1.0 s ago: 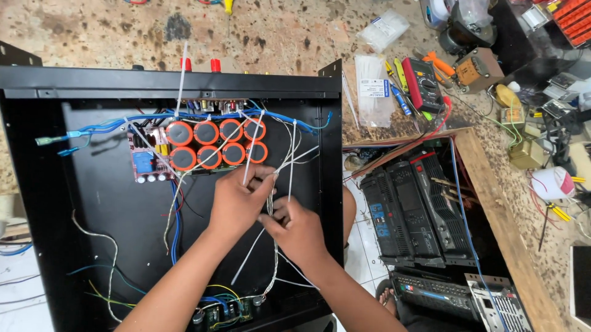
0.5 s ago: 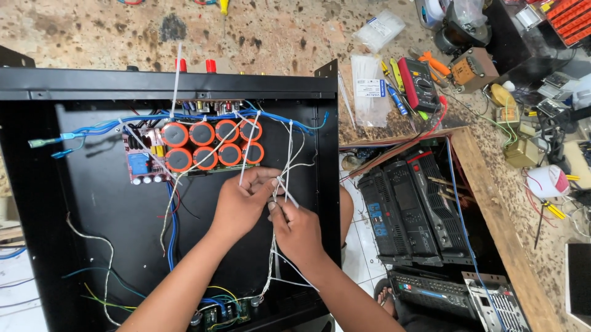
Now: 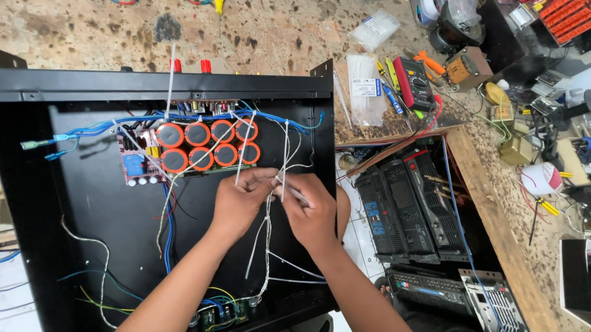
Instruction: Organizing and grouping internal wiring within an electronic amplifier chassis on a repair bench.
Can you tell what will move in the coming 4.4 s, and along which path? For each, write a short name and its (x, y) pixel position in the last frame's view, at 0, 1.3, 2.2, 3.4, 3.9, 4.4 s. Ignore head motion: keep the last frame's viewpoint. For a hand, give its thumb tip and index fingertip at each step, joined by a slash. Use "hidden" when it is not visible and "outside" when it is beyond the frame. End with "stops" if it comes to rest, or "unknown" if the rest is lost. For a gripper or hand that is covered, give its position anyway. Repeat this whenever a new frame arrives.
white zip tie: (294, 192) (281, 164) (283, 172) (295, 174) (284, 185) (278, 190)
left hand: (276, 181)/(276, 171) (283, 173)/(283, 169) (274, 172)/(281, 159) (273, 175)/(281, 166) (270, 173)/(275, 168) (263, 179)/(274, 172)
right hand: (278, 179)/(281, 170) (285, 153)/(284, 150) (288, 174)/(284, 170) (307, 178)/(293, 180) (291, 208)/(281, 201) (286, 202)/(279, 199)

